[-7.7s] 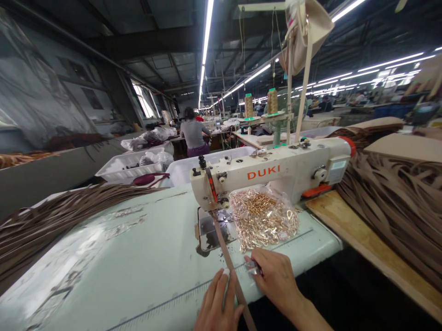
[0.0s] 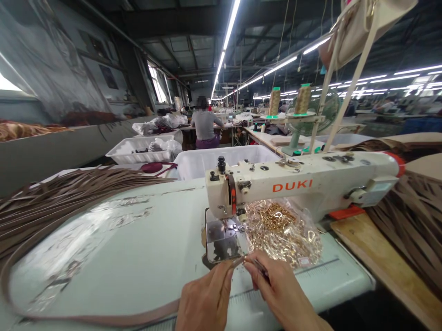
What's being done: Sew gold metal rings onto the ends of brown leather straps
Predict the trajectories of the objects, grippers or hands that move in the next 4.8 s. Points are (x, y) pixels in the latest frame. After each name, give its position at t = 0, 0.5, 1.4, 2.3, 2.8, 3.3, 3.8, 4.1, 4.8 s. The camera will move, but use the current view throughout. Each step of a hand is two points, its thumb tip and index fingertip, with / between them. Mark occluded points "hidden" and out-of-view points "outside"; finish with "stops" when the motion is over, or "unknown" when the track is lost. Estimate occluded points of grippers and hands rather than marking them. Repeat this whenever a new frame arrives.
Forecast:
brown leather strap: (41, 320) (4, 317) (5, 306) (17, 274) (47, 257) (102, 237) (140, 222) (145, 220) (126, 229)
gold metal ring clasp: (243, 258) (233, 267) (230, 284) hidden hidden hidden hidden (225, 239) (227, 241)
metal thread snips: (259, 267) (249, 278) hidden hidden hidden hidden hidden hidden hidden
left hand: (229, 276)/(238, 265) (226, 271)/(232, 257) (225, 288)/(231, 278) (223, 244)/(221, 249) (218, 239)/(223, 240) (223, 233)/(229, 233) (221, 237)/(228, 231) (222, 234)/(228, 229) (219, 232)/(228, 231)
right hand: (246, 265)/(247, 276) (241, 274)/(232, 275) (243, 294)/(238, 300) (231, 253)/(227, 254) (230, 248)/(230, 251) (235, 236)/(230, 237) (233, 237)/(230, 240) (233, 237)/(231, 239) (243, 232)/(242, 238)

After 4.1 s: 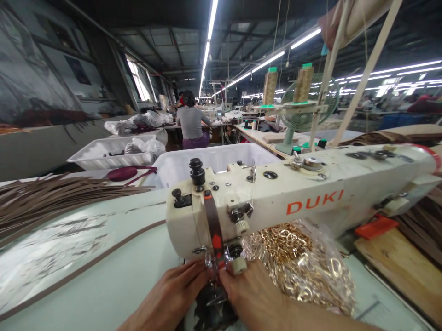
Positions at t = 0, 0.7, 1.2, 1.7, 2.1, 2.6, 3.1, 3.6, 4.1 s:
brown leather strap: (52, 289) outside (18, 310) outside outside outside outside outside outside
left hand: (206, 284)/(217, 270) (204, 276)/(217, 271) (203, 273)/(216, 266) (206, 274)/(217, 266) (205, 263)/(212, 260) (204, 264)/(212, 267) (207, 264)/(219, 261) (202, 273)/(210, 268) (205, 268)/(210, 258)
right hand: (225, 277)/(223, 281) (240, 270)/(239, 279) (234, 261)/(232, 263) (231, 259)/(229, 257) (226, 264)/(226, 254) (222, 296)/(215, 271) (230, 292)/(216, 278) (231, 262)/(227, 265) (230, 257)/(223, 255)

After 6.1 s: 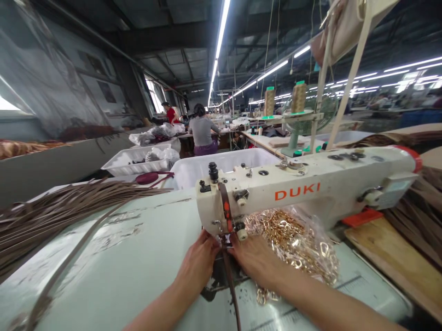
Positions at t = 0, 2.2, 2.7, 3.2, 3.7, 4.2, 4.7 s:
brown leather strap: (234, 299) hidden (226, 255) (227, 259) (233, 281) (234, 285) (235, 286)

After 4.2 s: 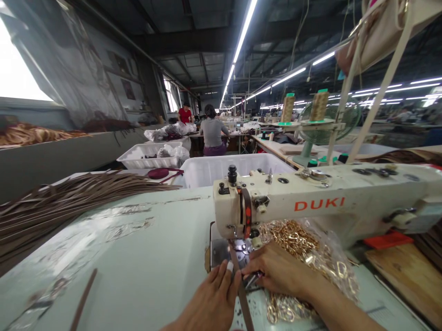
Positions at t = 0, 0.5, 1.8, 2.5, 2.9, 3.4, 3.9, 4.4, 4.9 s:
brown leather strap: (242, 294) (243, 295) (242, 296) (242, 298) (243, 298) (242, 295) (242, 297) (239, 280) (234, 260)
left hand: outside/(240, 275) outside/(241, 275) outside/(241, 276) outside/(241, 277) outside/(242, 275) outside/(242, 276) outside/(241, 277) outside/(241, 281) (235, 269)/(240, 272)

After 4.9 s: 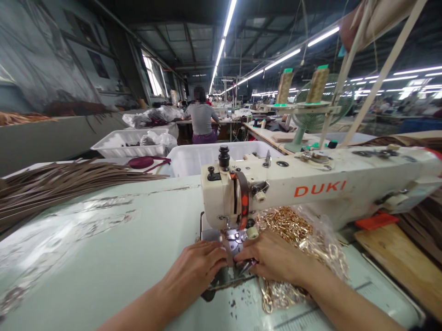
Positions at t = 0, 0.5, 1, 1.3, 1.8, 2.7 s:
brown leather strap: (227, 251) (226, 235) (205, 213) (192, 199) (186, 208) (180, 209)
metal thread snips: (246, 267) (245, 262) (243, 261) (243, 259) (242, 258) outside
left hand: (228, 261)/(233, 263) (226, 243)/(226, 243) (222, 242)/(227, 232) (228, 274)/(226, 234) (222, 275)/(226, 242) (195, 282)/(223, 243)
right hand: (251, 264)/(245, 269) (249, 258)/(242, 261) (248, 258)/(242, 260) (247, 257)/(243, 260) (247, 256)/(238, 258) outside

